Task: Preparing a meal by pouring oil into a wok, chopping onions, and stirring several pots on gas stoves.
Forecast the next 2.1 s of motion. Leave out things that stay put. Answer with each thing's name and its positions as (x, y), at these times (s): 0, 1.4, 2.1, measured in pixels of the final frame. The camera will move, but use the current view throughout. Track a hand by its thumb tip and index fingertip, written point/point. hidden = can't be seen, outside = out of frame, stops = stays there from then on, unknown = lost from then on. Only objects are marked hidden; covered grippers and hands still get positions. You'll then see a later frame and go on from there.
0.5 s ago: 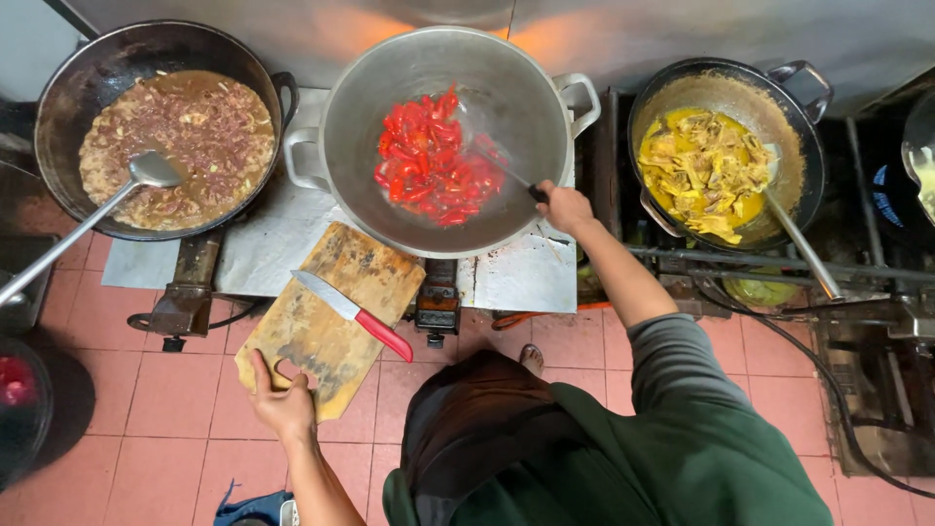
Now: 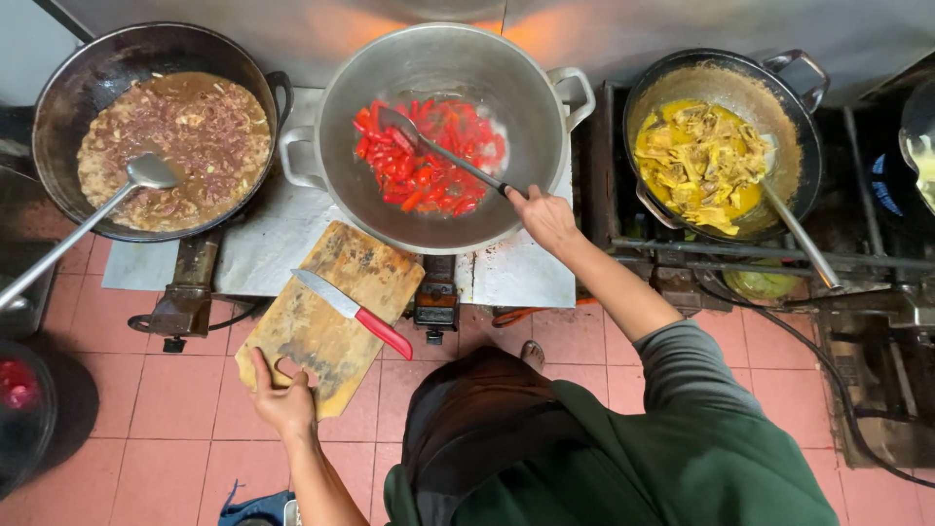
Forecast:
metal spatula with black handle: (446, 153) (467, 167) (437, 185)
right hand: (525, 208)/(510, 187) (509, 207)/(516, 199) (530, 230)/(522, 203)

